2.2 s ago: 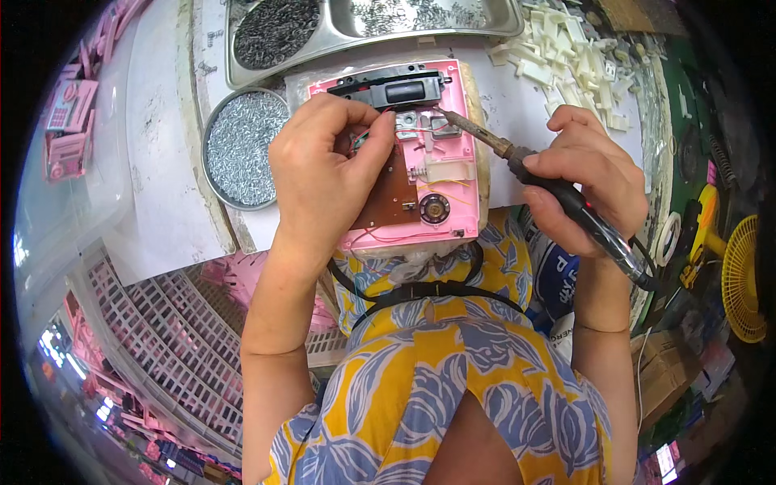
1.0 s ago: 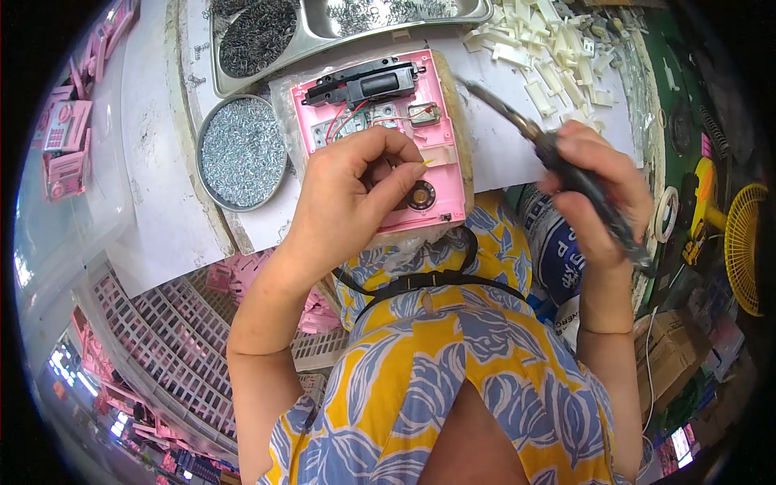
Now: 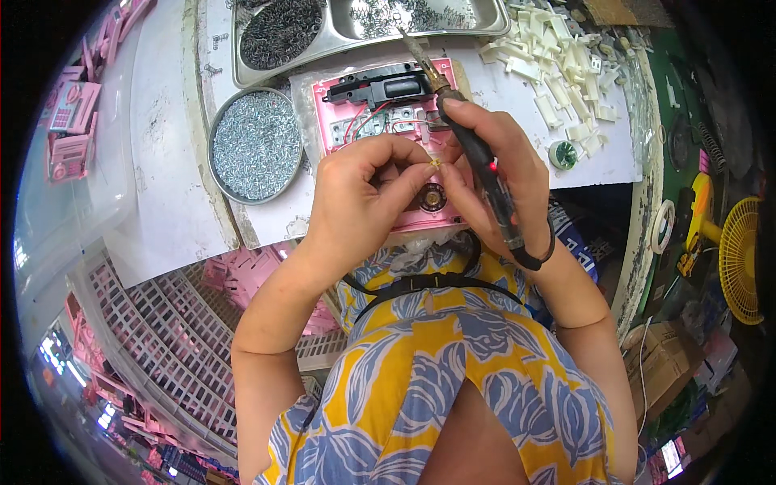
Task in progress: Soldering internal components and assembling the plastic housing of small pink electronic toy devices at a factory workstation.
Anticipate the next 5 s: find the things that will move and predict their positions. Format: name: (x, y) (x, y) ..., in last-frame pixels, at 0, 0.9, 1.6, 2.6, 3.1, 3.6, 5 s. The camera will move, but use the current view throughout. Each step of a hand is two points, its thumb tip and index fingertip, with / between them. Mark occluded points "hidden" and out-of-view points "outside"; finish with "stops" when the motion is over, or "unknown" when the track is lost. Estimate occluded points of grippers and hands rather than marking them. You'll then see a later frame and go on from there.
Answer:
black soldering iron: (475, 145) (546, 228) (561, 226) (551, 230) (730, 263) hidden hidden
left hand: (420, 172)/(419, 167) (421, 192)/(428, 177) (419, 194)/(431, 179) (421, 202)/(422, 193) (411, 196)/(426, 186) (413, 196)/(428, 172) (408, 146)/(423, 117)
right hand: (451, 166)/(449, 108) (532, 238)/(528, 210) (549, 236)/(550, 204) (535, 239)/(532, 213) (732, 241)/(734, 237) (710, 185)/(698, 169) (449, 116)/(472, 112)

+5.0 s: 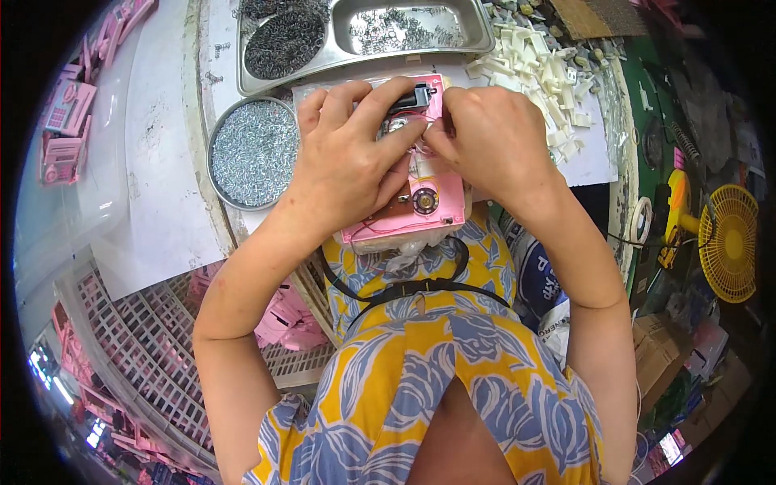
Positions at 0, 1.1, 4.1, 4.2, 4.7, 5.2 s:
pink plastic back cover: hidden hidden (364, 87) (394, 121) (395, 155) (389, 149)
left hand: (401, 155)/(416, 127) (388, 176)/(409, 151) (330, 101)/(372, 60) (379, 143)/(365, 86) (366, 177)/(323, 122) (310, 190)/(294, 162)
right hand: (438, 127)/(458, 123) (450, 119)/(456, 123) (457, 132)/(472, 38) (476, 144)/(482, 68) (446, 169)/(438, 123) (459, 166)/(437, 127)

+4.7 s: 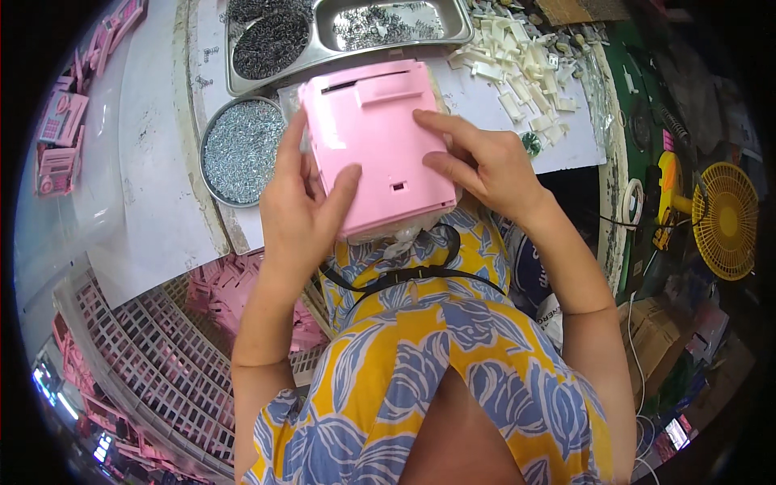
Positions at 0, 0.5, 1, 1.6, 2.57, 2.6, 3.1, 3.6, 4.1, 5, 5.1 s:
grey electric screwdriver: hidden hidden hidden (358, 58) (609, 146) (605, 150) (581, 221) (579, 224) (585, 201) (582, 104) (574, 102)
left hand: (352, 169)/(308, 119) (299, 186)/(282, 159) (252, 142)/(240, 155) (359, 184)/(349, 173) (376, 170)/(350, 189) (403, 177)/(376, 192) (395, 167)/(385, 169) (416, 204)/(422, 189) (434, 204)/(431, 192) (244, 134)/(238, 136) (240, 134)/(234, 137)

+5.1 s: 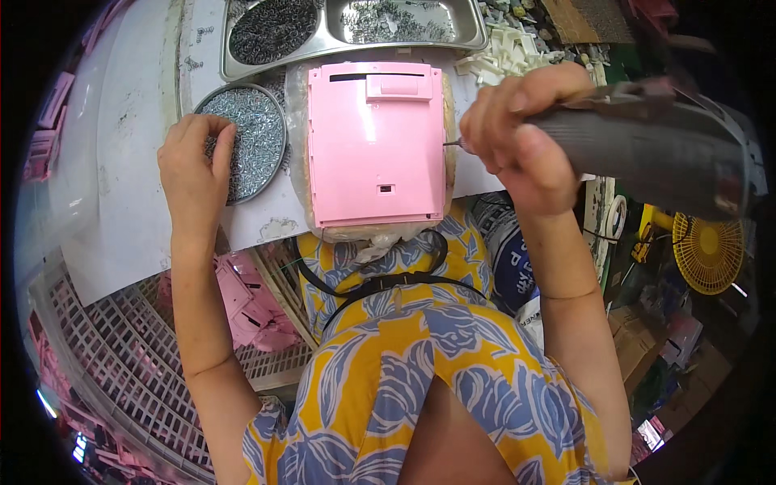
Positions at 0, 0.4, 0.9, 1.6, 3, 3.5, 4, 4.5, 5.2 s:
grey electric screwdriver: (606, 143) (603, 114) (635, 222) (618, 75) (559, 64) outside outside (363, 37) (371, 55)
left hand: (230, 124)/(222, 127) (312, 163)/(305, 152) (414, 204)/(416, 190) (396, 147)/(369, 160) (383, 148)/(387, 131) (288, 137)/(271, 125) (251, 131)/(243, 134) (293, 160)/(277, 137) (303, 156)/(280, 130)
right hand: (510, 136)/(516, 103) (539, 124)/(518, 71) (676, 292)/(663, 180) (589, 53)/(576, 11) (652, 107)/outside outside (267, 28)/(270, 18) (287, 13)/(172, 20) (283, 54)/(248, 35)

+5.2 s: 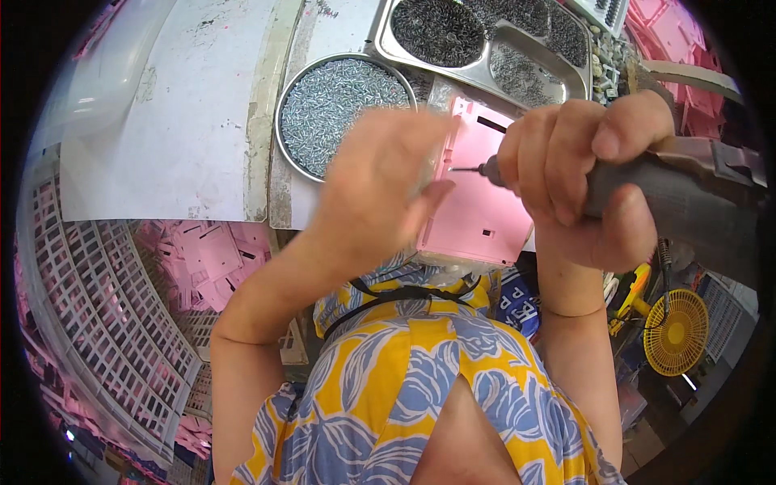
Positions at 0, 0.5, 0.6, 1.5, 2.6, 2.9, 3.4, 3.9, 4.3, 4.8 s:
pink plastic back cover: (478, 188) (478, 188) (478, 188) (478, 188) (207, 257) hidden hidden hidden hidden hidden
grey electric screwdriver: (624, 194) (601, 174) (598, 173) (565, 321) (694, 245) (696, 165) (715, 209) hidden hidden hidden
pink toy housing with circuit board: hidden hidden hidden hidden hidden hidden hidden hidden (504, 241) (527, 197)
left hand: (436, 169)/(444, 142) (378, 124)/(358, 126) (401, 156)/(380, 149) (416, 260)/(404, 251) (214, 294)/(222, 280) (184, 145)/(165, 123) unknown
right hand: (629, 188)/(604, 131) (503, 171)/(501, 124) (490, 173)/(486, 128) (480, 323)/(498, 266) (735, 286)/(739, 240) (679, 181)/(678, 98) (682, 207)/(698, 170) (623, 161)/(538, 126) (588, 175)/(515, 161) (583, 234)/(574, 194)

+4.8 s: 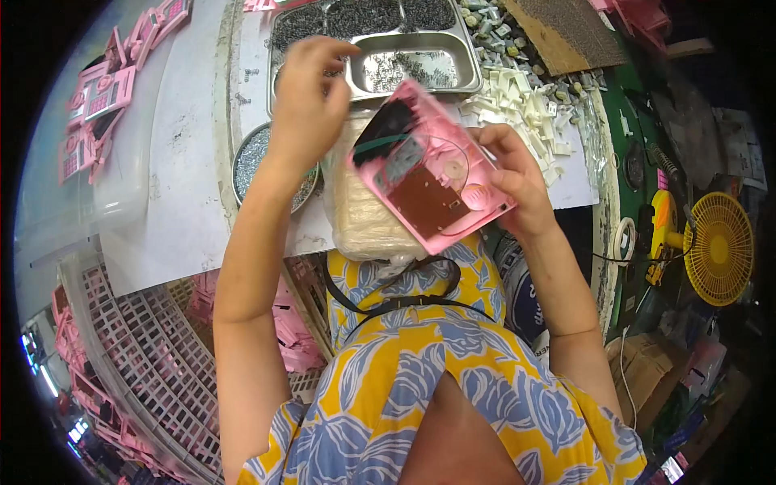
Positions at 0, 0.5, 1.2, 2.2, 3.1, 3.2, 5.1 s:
pink toy housing with circuit board: (430, 167) (397, 170) (394, 177) stops
thin green strip: (382, 142) (446, 191) (530, 268) hidden hidden hidden hidden
left hand: (338, 80)/(351, 62) (385, 247)/(390, 233) (411, 224)/(417, 207) (400, 282)/(414, 265) (361, 246)/(360, 230) (362, 255)/(362, 239) (362, 262)/(362, 245)
right hand: (495, 173)/(477, 141) (440, 183)/(464, 158) (470, 278)/(481, 268) (423, 270)/(412, 237) (396, 249)/(392, 233) (412, 234)/(408, 217) (431, 225)/(437, 215)

